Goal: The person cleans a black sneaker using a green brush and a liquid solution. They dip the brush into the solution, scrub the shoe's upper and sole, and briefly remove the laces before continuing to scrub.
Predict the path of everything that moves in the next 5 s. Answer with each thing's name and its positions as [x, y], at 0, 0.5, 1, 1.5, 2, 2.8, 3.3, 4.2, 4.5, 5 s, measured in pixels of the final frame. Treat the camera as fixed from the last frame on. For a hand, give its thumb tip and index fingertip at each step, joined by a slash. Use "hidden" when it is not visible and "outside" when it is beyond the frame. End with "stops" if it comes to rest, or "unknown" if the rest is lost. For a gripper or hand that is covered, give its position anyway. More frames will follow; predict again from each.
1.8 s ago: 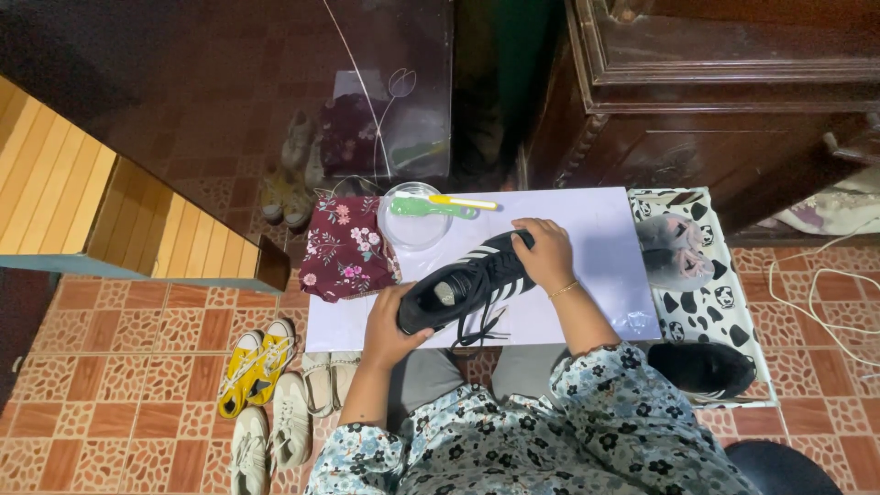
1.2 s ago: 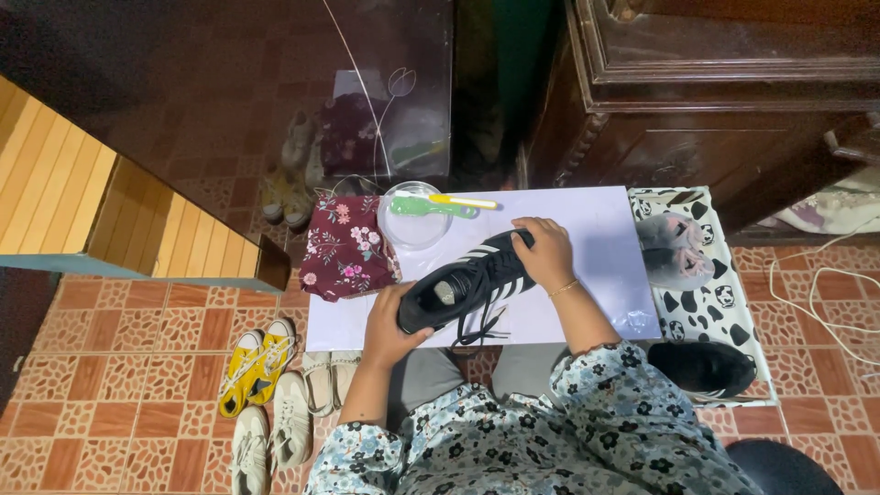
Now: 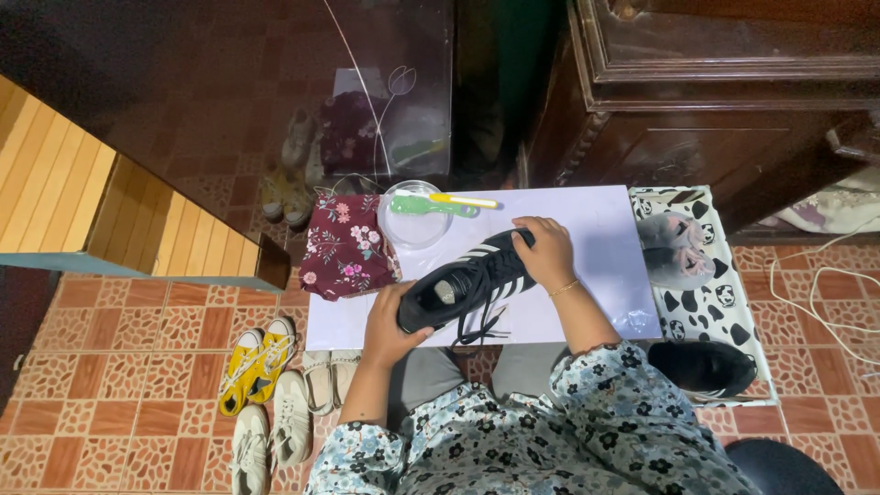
right hand: [514, 235]/[513, 223] [514, 234]/[513, 223] [514, 235]/[513, 224] [514, 235]/[513, 223] [514, 236]/[513, 223] [514, 235]/[512, 223] [514, 235]/[513, 223] [514, 235]/[512, 222] [500, 236]/[501, 211] [458, 215]/[450, 207]

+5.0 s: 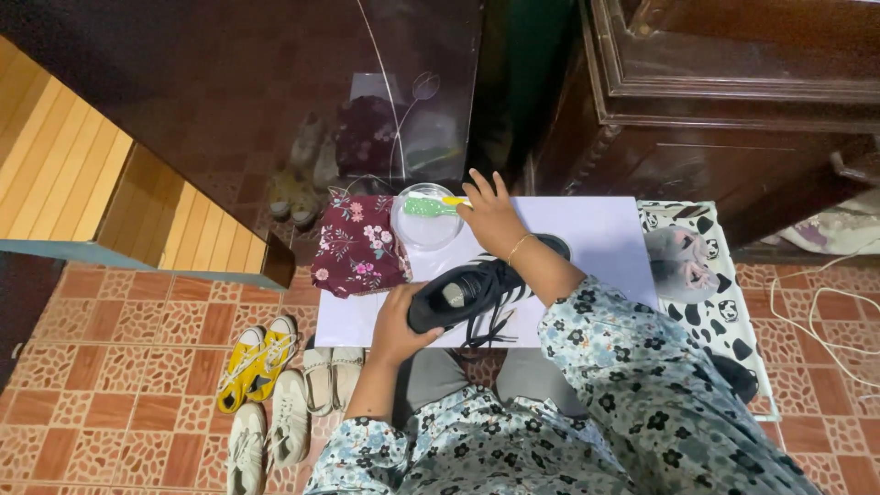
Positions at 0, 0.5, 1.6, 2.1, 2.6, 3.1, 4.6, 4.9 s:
green brush: [435, 209] [435, 211] [439, 217] [439, 217] [439, 217] [439, 217] [450, 225] [445, 227]
right hand: [470, 218]/[462, 210] [464, 217]/[456, 214] [538, 218]/[539, 200] [560, 256]/[561, 235] [559, 256]/[561, 235] [483, 231]/[478, 218] [468, 229]/[463, 231] [467, 234]/[459, 237]

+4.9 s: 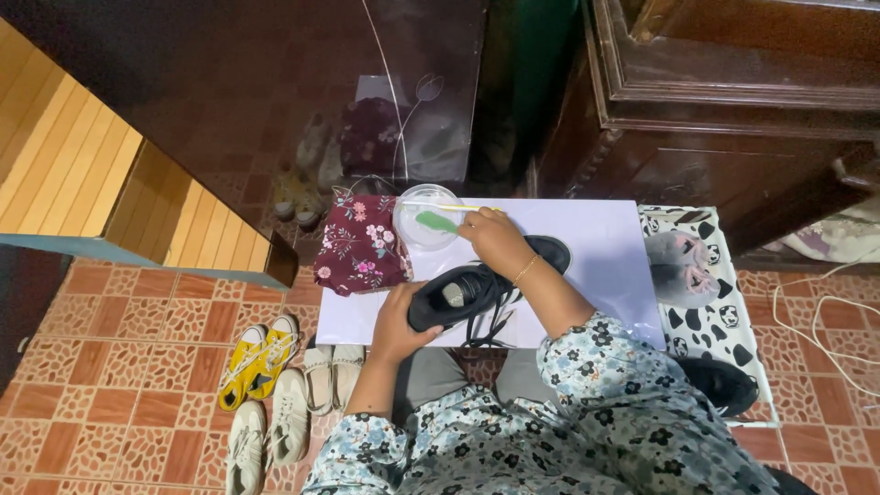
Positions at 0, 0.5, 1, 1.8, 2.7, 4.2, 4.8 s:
right hand: [470, 234]/[462, 236] [466, 241]/[461, 249] [464, 244]/[459, 252] [469, 241]/[464, 230] [467, 243]/[460, 227] [467, 243]/[458, 233] [475, 237]/[467, 219]

